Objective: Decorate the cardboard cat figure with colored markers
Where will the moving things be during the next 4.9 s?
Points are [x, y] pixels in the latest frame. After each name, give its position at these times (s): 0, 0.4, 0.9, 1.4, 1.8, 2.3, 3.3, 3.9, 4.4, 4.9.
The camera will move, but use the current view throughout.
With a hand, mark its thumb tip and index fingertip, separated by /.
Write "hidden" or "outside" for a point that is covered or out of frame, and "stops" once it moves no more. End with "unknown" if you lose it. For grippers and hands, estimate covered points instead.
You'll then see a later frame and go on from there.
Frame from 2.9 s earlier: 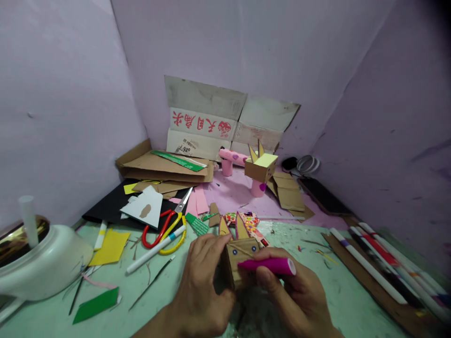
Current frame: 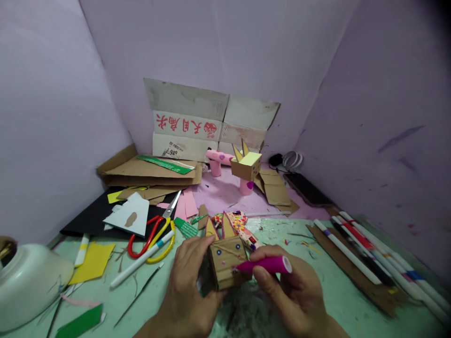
magenta marker: [264, 266] [257, 268] [259, 267] [260, 265] [261, 266] [262, 269] [261, 267] [262, 267] [274, 251] [275, 233]
left hand: [240, 276]/[237, 238] [239, 276]/[237, 238] [240, 277]/[237, 238] [241, 276]/[238, 238] [240, 277]/[237, 238] [239, 277]/[238, 239] [239, 276]/[237, 239] [238, 276]/[237, 239] [240, 276]/[236, 235] [204, 244]/[203, 240]
right hand: [280, 263]/[272, 262] [275, 266]/[264, 264] [275, 266]/[266, 265] [275, 263]/[267, 264] [276, 264]/[268, 265] [276, 269]/[266, 267] [275, 267]/[264, 266] [277, 264]/[267, 265] [287, 248]/[282, 245] [300, 226]/[293, 229]

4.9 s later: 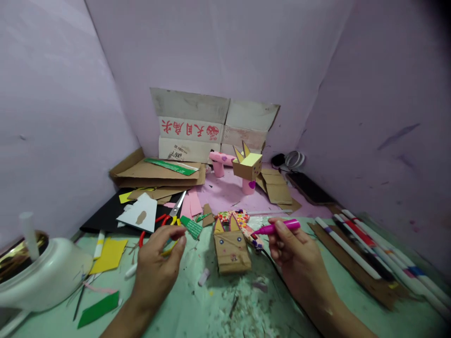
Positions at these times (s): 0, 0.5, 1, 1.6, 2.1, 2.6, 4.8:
magenta marker: [276, 228] [270, 231] [273, 232] [266, 256] [248, 291] [257, 277] hidden
small translucent marker cap: [204, 277] [206, 274] [216, 291] [212, 281] [215, 287] [216, 277] [226, 301]
left hand: [211, 238]/[211, 234] [225, 273]/[226, 278] [237, 290]/[238, 293] [234, 278]/[236, 284] [237, 283]/[240, 290] [238, 274]/[239, 277] [251, 313]/[258, 296]
right hand: [298, 220]/[293, 224] [291, 223]/[286, 231] [293, 223]/[290, 231] [282, 250]/[280, 250] [262, 296]/[254, 282] [275, 266]/[274, 278] unknown

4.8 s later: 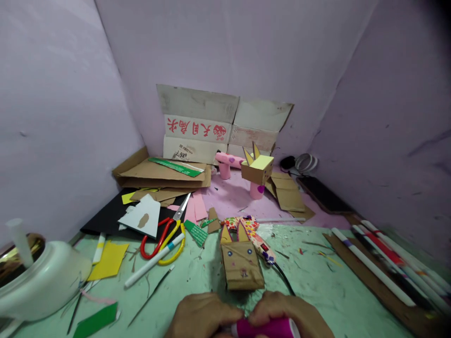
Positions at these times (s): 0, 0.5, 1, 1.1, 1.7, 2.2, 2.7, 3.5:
magenta marker: hidden hidden [326, 274] [301, 268] [275, 277] [272, 277] [275, 277] [272, 281]
small translucent marker cap: [232, 329] [218, 302] [206, 278] [199, 268] [219, 278] stops

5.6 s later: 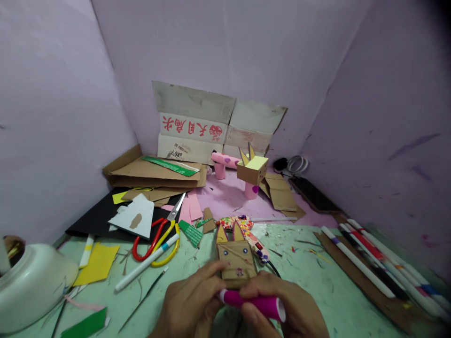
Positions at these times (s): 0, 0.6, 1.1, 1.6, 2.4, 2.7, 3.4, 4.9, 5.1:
cardboard cat head with blue eyes: [236, 260] [222, 254] [222, 254] [222, 254] [225, 259] [224, 258] [225, 259] [225, 254] [225, 253]
magenta marker: [254, 303] [258, 310] [284, 273] [280, 286] [252, 263] [248, 266] [249, 269] [269, 251] [260, 250]
small translucent marker cap: [222, 297] [223, 304] [246, 267] [212, 293] [202, 260] [203, 259] [203, 260] [205, 279] [208, 270]
left hand: [241, 294]/[249, 287] [235, 298]/[247, 300] [247, 273]/[221, 230] [236, 294]/[243, 298] [222, 249]/[234, 242] [224, 251]/[235, 244] [224, 250]/[236, 245] [225, 274]/[232, 270] [228, 269]/[234, 267]
right hand: [262, 303]/[260, 296] [280, 318]/[263, 299] [302, 265]/[296, 260] [303, 277]/[292, 274] [269, 255]/[265, 251] [265, 262]/[259, 256] [263, 265]/[256, 258] [288, 247]/[284, 242] [278, 245]/[274, 240]

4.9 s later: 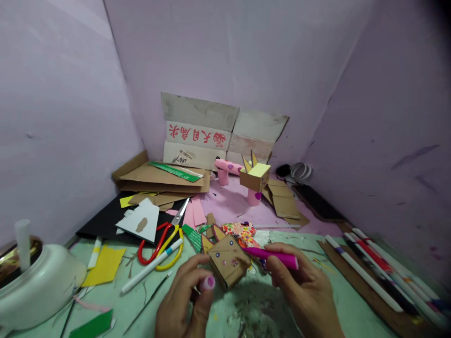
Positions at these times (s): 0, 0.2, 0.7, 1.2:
magenta marker: [271, 257] [263, 256] [259, 257] [259, 257]
small translucent marker cap: [209, 283] [212, 274] stops
right hand: [290, 253]/[286, 249] [281, 252]/[276, 247] [277, 255]/[271, 251] [277, 256]/[273, 251]

